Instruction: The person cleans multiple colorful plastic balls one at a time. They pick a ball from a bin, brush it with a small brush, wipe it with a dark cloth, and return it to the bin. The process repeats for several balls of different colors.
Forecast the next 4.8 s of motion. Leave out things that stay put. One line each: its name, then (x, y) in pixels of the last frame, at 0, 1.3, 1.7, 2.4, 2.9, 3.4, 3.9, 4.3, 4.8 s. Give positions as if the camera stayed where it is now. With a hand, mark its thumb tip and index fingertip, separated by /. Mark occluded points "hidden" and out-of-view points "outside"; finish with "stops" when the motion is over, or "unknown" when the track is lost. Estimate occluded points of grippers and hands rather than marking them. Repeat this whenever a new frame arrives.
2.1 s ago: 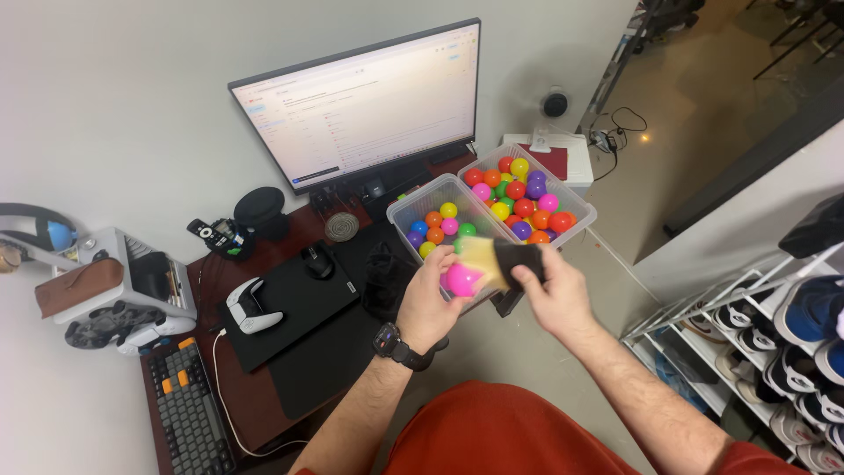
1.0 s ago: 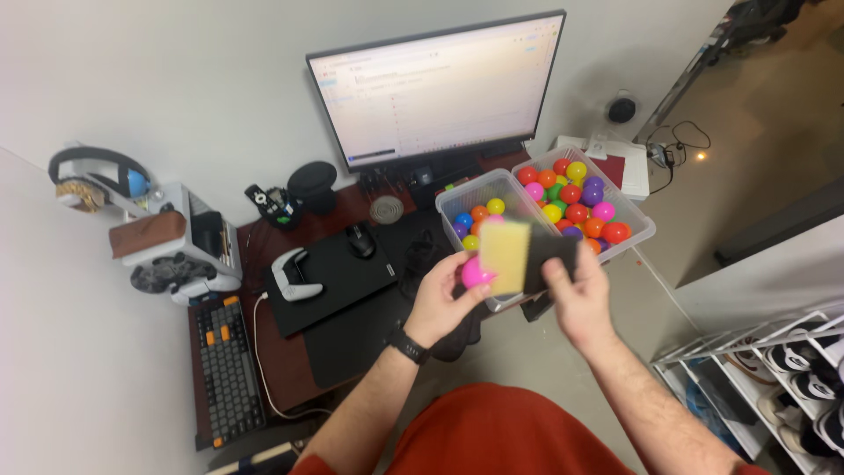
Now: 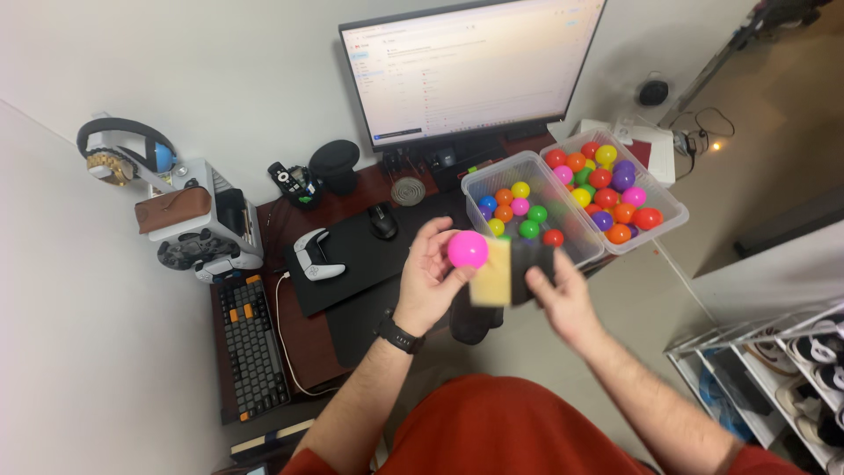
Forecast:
pink plastic ball: (467, 249) (457, 251) (460, 259) (465, 261) (458, 271) (394, 282) (390, 294) (430, 294) (525, 305)
black brush with yellow bristles: (512, 272) (509, 236) (510, 238) (514, 244) (503, 254) (425, 295) (401, 308) stops
dark cloth: (472, 314) (472, 314) (472, 314) (472, 314) (472, 314) (472, 314) (429, 227) (445, 237) (617, 392)
left hand: (475, 268)/(451, 223) (460, 260)/(444, 248) (465, 273)/(449, 249) (465, 266)/(461, 236) (467, 286)/(444, 231) (403, 289)/(386, 267) (400, 303)/(382, 281) (442, 312)/(416, 251) (525, 313)/(537, 290)
right hand: (530, 269)/(530, 248) (526, 257)/(527, 238) (530, 250)/(527, 229) (536, 252)/(533, 234) (522, 262)/(532, 250) (430, 289)/(437, 287) (463, 259)/(487, 228) (499, 232)/(486, 226) (597, 277)/(615, 263)

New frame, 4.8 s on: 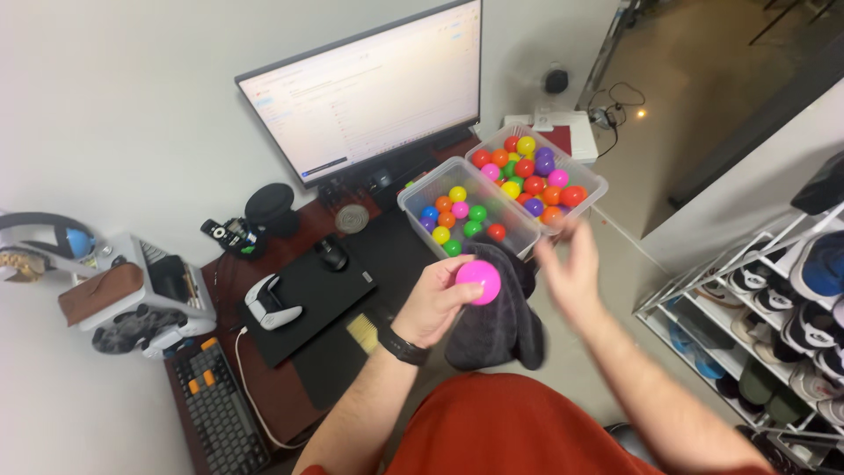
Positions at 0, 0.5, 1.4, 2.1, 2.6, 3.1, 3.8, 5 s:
pink plastic ball: (477, 282) (527, 249) (580, 219) (602, 230) (613, 232) (556, 240) (475, 277) (461, 255)
dark cloth: (498, 317) (604, 292) (770, 209) (834, 210) (794, 229) (642, 260) (471, 291) (434, 266)
left hand: (478, 290)/(486, 266) (542, 264)/(520, 231) (574, 242)/(592, 217) (608, 250)/(602, 216) (619, 258)/(596, 230) (561, 263)/(538, 236) (485, 294)/(472, 272) (463, 260)/(470, 246)
right hand: (539, 241)/(552, 225) (562, 264)/(533, 253) (599, 202)/(558, 208) (614, 208)/(586, 208) (591, 220)/(567, 222) (543, 234)/(525, 239) (495, 257)/(494, 244) (477, 273)/(480, 253)

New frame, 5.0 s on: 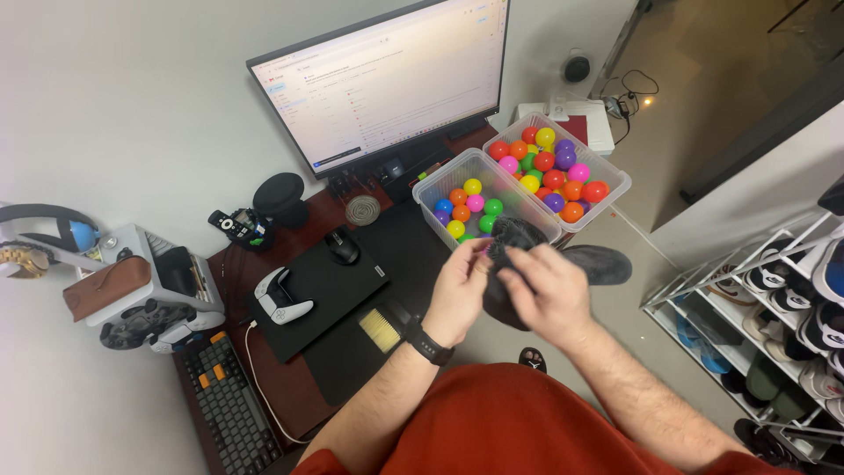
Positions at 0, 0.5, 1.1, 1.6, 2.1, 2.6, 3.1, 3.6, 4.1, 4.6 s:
pink plastic ball: (489, 251) (514, 248) (507, 249) (503, 250) (519, 252) (512, 254) (515, 250) (525, 263) (517, 283) (521, 269)
dark cloth: (514, 264) (509, 312) (515, 307) (515, 296) (515, 314) (514, 314) (512, 318) (527, 304) (546, 304) (531, 326)
left hand: (492, 256)/(498, 241) (522, 270)/(497, 240) (519, 273)/(492, 234) (513, 261)/(512, 240) (522, 274)/(513, 235) (504, 276)/(512, 238) (529, 275)/(504, 234) (538, 289)/(511, 246) (531, 305)/(519, 269) (533, 289)/(501, 252)
right hand: (509, 269)/(514, 249) (525, 255)/(503, 255) (540, 238)/(522, 238) (526, 258)/(525, 237) (555, 234)/(517, 235) (546, 240)/(520, 229) (550, 238)/(526, 239) (549, 230)/(521, 234) (526, 251)/(529, 253) (548, 240)/(518, 241)

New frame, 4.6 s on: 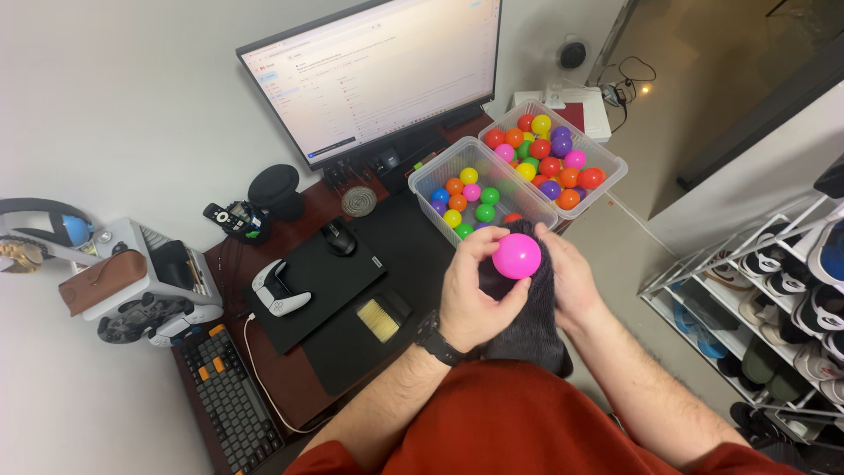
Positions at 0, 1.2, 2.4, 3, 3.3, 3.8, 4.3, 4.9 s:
pink plastic ball: (516, 256) (508, 262) (494, 253) (564, 213) (601, 191) (555, 201) (382, 288) (340, 297)
black brush with yellow bristles: (385, 315) (385, 315) (385, 315) (385, 315) (385, 315) (385, 315) (385, 315) (401, 295)
dark cloth: (527, 314) (534, 276) (516, 261) (547, 284) (570, 270) (547, 271) (448, 251) (423, 226)
left hand: (528, 276)/(496, 239) (511, 284)/(509, 246) (505, 257)/(498, 250) (567, 237)/(546, 202) (598, 220)/(582, 178) (548, 227)/(536, 195) (398, 292)/(364, 282) (361, 303)/(327, 292)
right hand: (543, 228)/(513, 230) (523, 226)/(521, 224) (518, 256)/(513, 236) (559, 208)/(540, 210) (557, 199)/(538, 204) (520, 198)/(505, 211) (416, 200)/(424, 183) (393, 297)/(411, 268)

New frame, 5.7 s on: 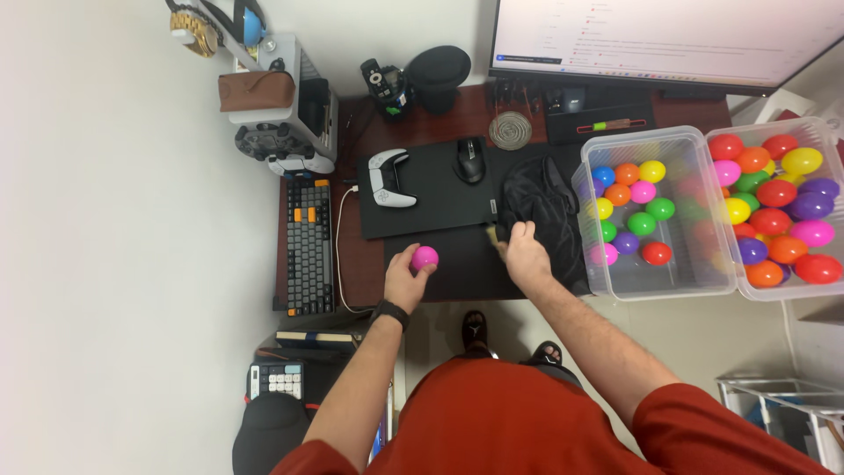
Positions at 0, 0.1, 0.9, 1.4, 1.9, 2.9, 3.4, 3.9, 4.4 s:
pink plastic ball: (425, 260) (422, 263) (429, 269) (621, 260) (758, 219) (748, 199) stops
black brush with yellow bristles: (501, 237) (505, 237) (470, 267) (466, 278) (466, 278) (477, 267) (483, 261) (496, 274) (572, 285)
purple plastic ball: (626, 243) (626, 243) (626, 243) hidden hidden (500, 221) (411, 263) (464, 278) (520, 293)
left hand: (435, 265)/(419, 242) (432, 269)/(417, 247) (440, 278)/(428, 254) (594, 282)/(588, 243) (599, 269)/(621, 245) (518, 231)/(495, 206) (426, 273)/(400, 249) (472, 282)/(459, 255) (525, 307)/(512, 277)
right hand: (501, 249)/(521, 237) (504, 240)/(520, 229) (473, 257)/(491, 256) (606, 263)/(621, 252) (736, 231)/(784, 209) (532, 243)/(538, 230) (477, 266)/(518, 244) (507, 257)/(506, 244) (577, 268)/(576, 254)

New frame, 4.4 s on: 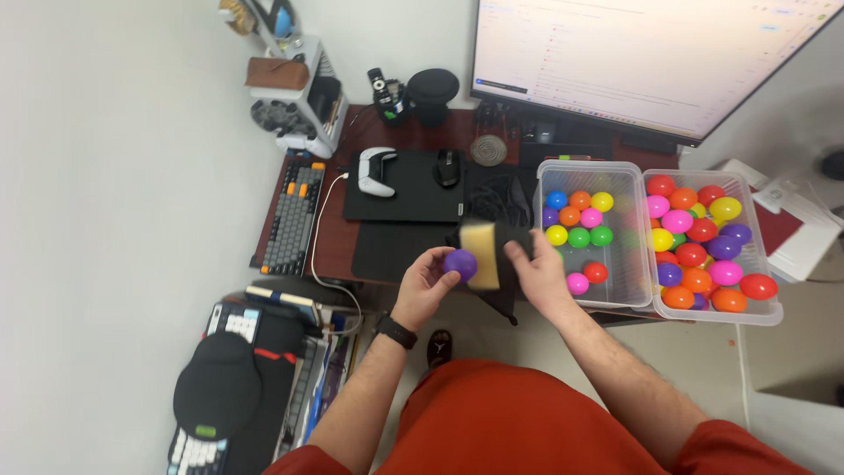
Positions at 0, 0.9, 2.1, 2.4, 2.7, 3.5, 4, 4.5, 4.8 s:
black brush with yellow bristles: (496, 255) (484, 307) (504, 285) (507, 294) (500, 286) (479, 296) (508, 275) (494, 275) (518, 255)
purple plastic ball: (459, 265) (438, 265) (449, 263) (448, 260) (452, 272) (458, 265) (450, 263) (454, 259) (462, 259)
left hand: (457, 273)/(454, 248) (452, 280)/(427, 264) (453, 278)/(438, 263) (459, 278)/(441, 259) (468, 287)/(440, 256) (469, 291)/(449, 259) (465, 282)/(443, 251) (457, 276)/(455, 252) (459, 275)/(461, 251)
right hand: (507, 247)/(511, 238) (493, 297)/(503, 283) (516, 274)/(526, 262) (514, 282)/(526, 263) (514, 275)/(524, 260) (493, 295)/(505, 278) (516, 272)/(525, 259) (510, 263)/(507, 256) (536, 251)/(523, 241)

